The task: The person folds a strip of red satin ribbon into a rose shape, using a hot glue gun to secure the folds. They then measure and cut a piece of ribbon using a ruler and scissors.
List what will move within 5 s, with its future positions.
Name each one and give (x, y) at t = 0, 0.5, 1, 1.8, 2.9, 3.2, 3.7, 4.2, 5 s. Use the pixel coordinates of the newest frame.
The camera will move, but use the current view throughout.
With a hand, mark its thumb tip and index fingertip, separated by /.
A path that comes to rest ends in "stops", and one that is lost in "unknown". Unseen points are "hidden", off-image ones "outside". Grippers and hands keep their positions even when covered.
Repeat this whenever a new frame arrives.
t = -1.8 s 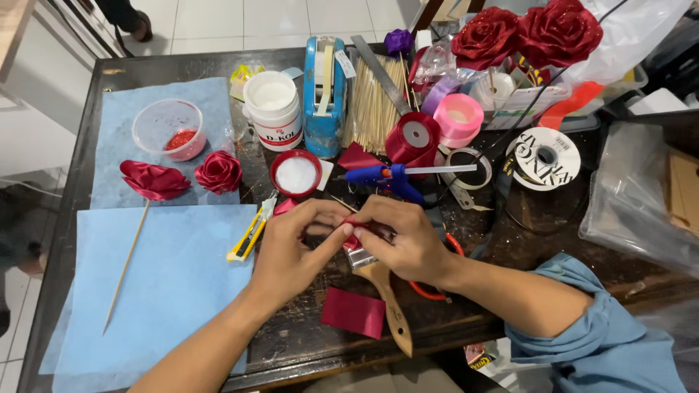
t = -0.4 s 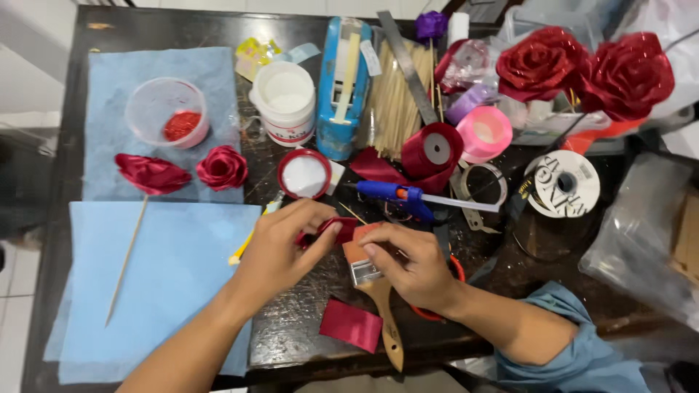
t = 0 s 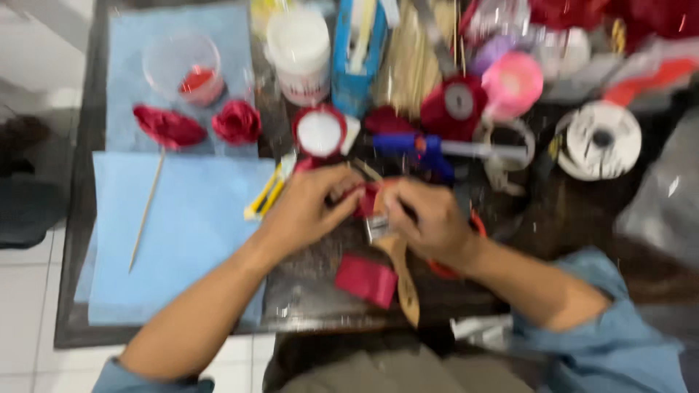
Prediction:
folded red satin ribbon petal: (366, 200) (361, 196) (358, 196) (350, 202) (348, 201) (342, 194) (361, 215) stops
left hand: (359, 197)/(362, 183) (355, 192)/(359, 180) (349, 194)/(355, 184) (343, 204)/(349, 190) (340, 205)/(345, 191) (336, 200)/(344, 184) (368, 231)/(372, 194) (358, 229)/(363, 190) (352, 226)/(348, 194)
right hand: (387, 200)/(383, 207) (374, 205)/(370, 204) (371, 203)/(371, 208) (372, 217)/(369, 213) (376, 216)/(370, 219) (369, 220)/(376, 220) (371, 210)/(366, 208) (371, 207)/(365, 206) (363, 211)/(360, 209)

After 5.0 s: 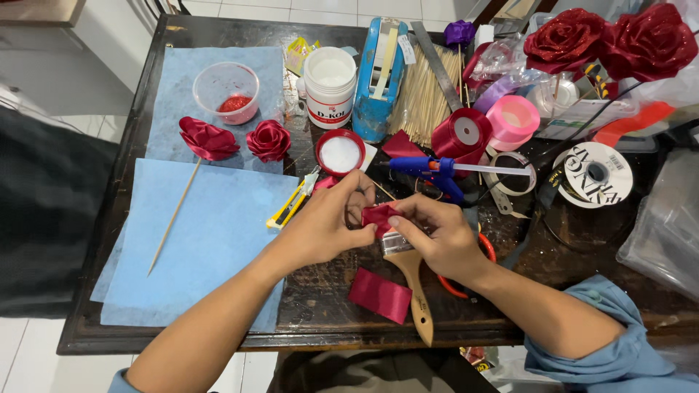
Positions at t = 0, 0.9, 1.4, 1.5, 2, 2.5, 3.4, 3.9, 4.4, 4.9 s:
blue hot glue gun: (429, 169) (429, 169) (429, 169) (429, 169) (429, 169) (429, 164) (538, 154) (443, 193) (441, 195) (436, 179)
folded red satin ribbon petal: (380, 218) (382, 219) (380, 227) (366, 210) (327, 195) (347, 184) (357, 180) (364, 191) (365, 193) (344, 200)
left hand: (375, 232)/(373, 202) (384, 222)/(384, 209) (382, 227)/(386, 216) (365, 205)/(371, 199) (307, 220)/(309, 215) (328, 199)/(337, 197) (353, 184)/(358, 176) (361, 201)/(367, 177) (361, 201)/(366, 179) (341, 213)/(344, 188)
right hand: (387, 217)/(384, 216) (389, 217)/(386, 216) (389, 220)/(385, 218) (394, 221)/(386, 216) (395, 230)/(388, 227) (426, 201)/(452, 174) (511, 168)/(492, 155) (423, 203)/(440, 195) (420, 204)/(438, 200) (427, 194)/(438, 192)

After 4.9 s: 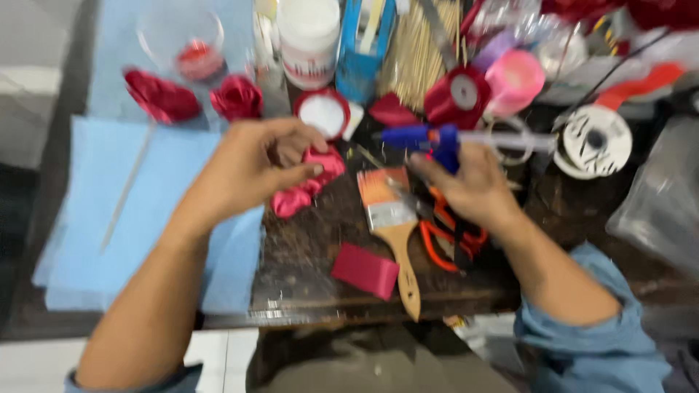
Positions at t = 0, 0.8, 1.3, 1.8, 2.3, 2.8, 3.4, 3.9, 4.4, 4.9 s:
folded red satin ribbon petal: (323, 165) (280, 172) (223, 214) (296, 269) (313, 253) (314, 252) (322, 266) (319, 277) (312, 264) (291, 258)
folded red satin ribbon petal: (291, 202) (291, 202) (272, 215) (351, 243) (347, 240) (344, 243) (355, 256) (354, 264) (345, 246) (322, 238)
left hand: (319, 179)/(323, 151) (269, 180)/(274, 164) (226, 219)/(224, 200) (295, 262)/(291, 240) (316, 244)/(317, 235) (326, 246)/(317, 236) (337, 265)/(328, 254) (334, 276)/(322, 257) (333, 256)/(319, 247) (301, 248)/(286, 242)
right hand: (417, 157)/(429, 154) (372, 237)/(385, 223) (278, 214)/(271, 202) (355, 240)/(351, 213) (350, 236)/(355, 216) (349, 240)/(353, 217) (347, 267)/(343, 262) (345, 282)/(342, 271) (334, 266)/(331, 255) (332, 228)/(329, 209)

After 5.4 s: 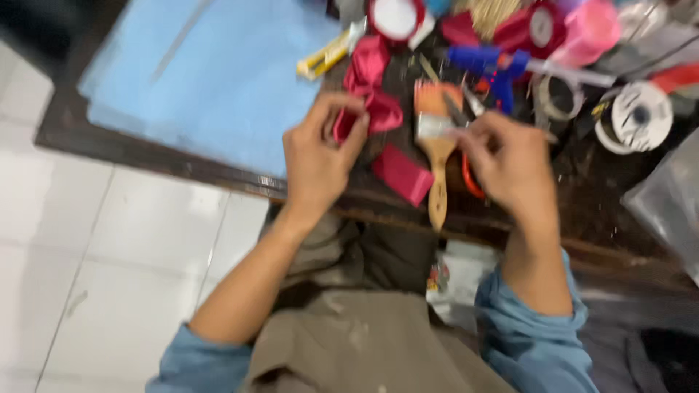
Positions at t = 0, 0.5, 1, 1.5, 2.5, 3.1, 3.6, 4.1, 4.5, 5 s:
blue hot glue gun: (493, 63) (473, 41) (506, 68) (467, 114) (493, 80) (494, 68) stops
folded red satin ribbon petal: (348, 123) (343, 135) (345, 134) (353, 144) (350, 144) (347, 138) (312, 107) (315, 111) (343, 111) (342, 116)
folded red satin ribbon petal: (382, 112) (378, 117) (375, 118) (386, 131) (382, 127) (380, 124) (340, 87) (345, 92) (376, 91) (367, 100)
folded red satin ribbon petal: (369, 58) (369, 58) (369, 58) (369, 58) (369, 58) (369, 58) (369, 58) (402, 61) (415, 80) (398, 94)
left hand: (364, 118)/(361, 114) (367, 124)/(358, 125) (367, 128)/(373, 112) (385, 144)/(385, 123) (383, 139)/(381, 121) (377, 133)/(376, 117) (334, 95)/(335, 77) (340, 103)/(340, 83) (368, 103)/(376, 79) (374, 107)/(374, 85)
right hand: (454, 134)/(470, 147) (472, 83)/(495, 75) (479, 102)/(482, 83) (448, 131)/(474, 132) (476, 97)/(487, 106) (474, 100)/(500, 92) (392, 81)/(393, 73) (398, 68)/(399, 47) (424, 78)/(422, 74) (401, 87)/(402, 91)

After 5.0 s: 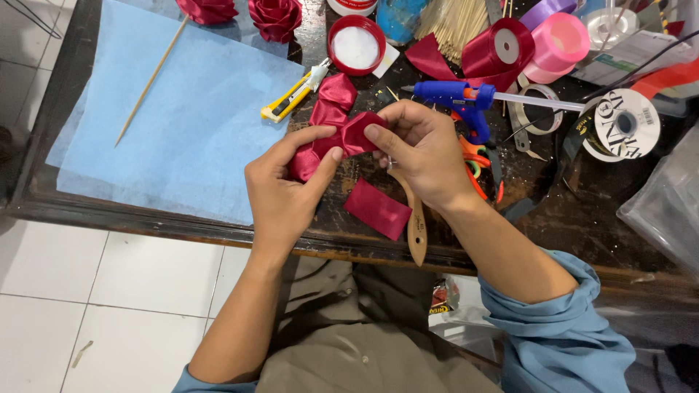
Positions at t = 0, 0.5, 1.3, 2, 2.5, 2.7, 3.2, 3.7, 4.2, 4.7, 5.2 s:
blue hot glue gun: (460, 99) (460, 99) (460, 99) (460, 99) (479, 42) (496, 41) (487, 62) (489, 62) (492, 61) (482, 65) (481, 64)
folded red satin ribbon petal: (305, 163) (303, 166) (318, 157) (342, 79) (331, 76) (333, 75) (339, 76) (346, 77) (353, 78) (346, 74) (272, 34)
folded red satin ribbon petal: (329, 144) (329, 153) (342, 149) (350, 68) (344, 69) (347, 67) (357, 51) (362, 65) (363, 68) (353, 60) outside
folded red satin ribbon petal: (364, 132) (362, 141) (375, 142) (385, 60) (373, 55) (374, 56) (390, 42) (394, 56) (394, 61) (385, 52) outside
left hand: (338, 150)/(334, 130) (344, 158)/(333, 139) (358, 157)/(355, 123) (374, 77)/(364, 73) (362, 84)/(373, 54) (365, 78)/(373, 50) (385, 61)/(394, 25) (387, 79)/(389, 48) (390, 78)/(390, 47) (385, 69)/(383, 36) outside
right hand: (365, 126)/(368, 129) (353, 150)/(354, 139) (362, 151)/(359, 144) (482, 142)/(515, 127) (461, 78)/(461, 72) (466, 64)/(454, 72) (458, 81)/(454, 103) (465, 81)/(465, 115) (468, 74)/(468, 108) (461, 87)/(468, 108) (457, 83)/(447, 80)

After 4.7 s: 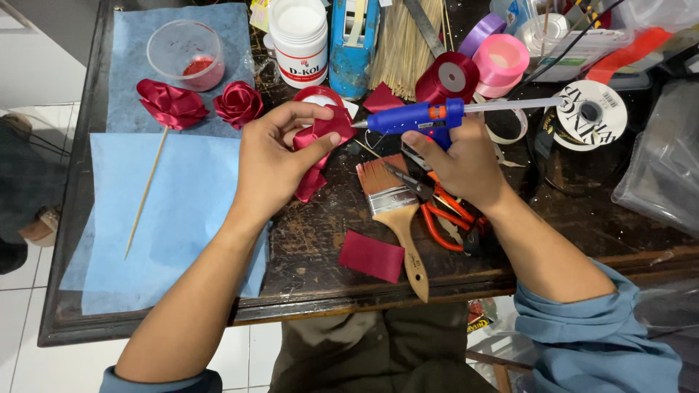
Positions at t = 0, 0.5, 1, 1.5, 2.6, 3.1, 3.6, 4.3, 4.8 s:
blue hot glue gun: (421, 118) (420, 117) (414, 119) (417, 120) (402, 128) stops
folded red satin ribbon petal: (307, 152) (234, 137) (216, 134) (180, 123) (304, 163) (311, 173) (326, 208) (234, 165) (228, 208)
folded red satin ribbon petal: (309, 139) (236, 109) (215, 106) (168, 89) (307, 145) (314, 146) (336, 187) (239, 139) (246, 189)
folded red satin ribbon petal: (334, 127) (248, 74) (227, 69) (170, 46) (329, 132) (323, 111) (356, 163) (254, 109) (266, 167)
left hand: (340, 139)/(330, 112) (224, 77)/(233, 63) (196, 67)/(209, 53) (136, 56)/(150, 37) (309, 143)/(320, 120) (321, 129)/(311, 90) (346, 176)/(353, 154) (250, 129)/(247, 107) (256, 171)/(263, 165)
right hand: (414, 132)/(427, 147) (411, 128)/(402, 126) (406, 134)/(414, 136) (414, 146)/(422, 127) (414, 108)/(409, 126) (367, 154)/(372, 157) (404, 122)/(408, 120) (367, 151)/(368, 143) (315, 190)/(323, 188)

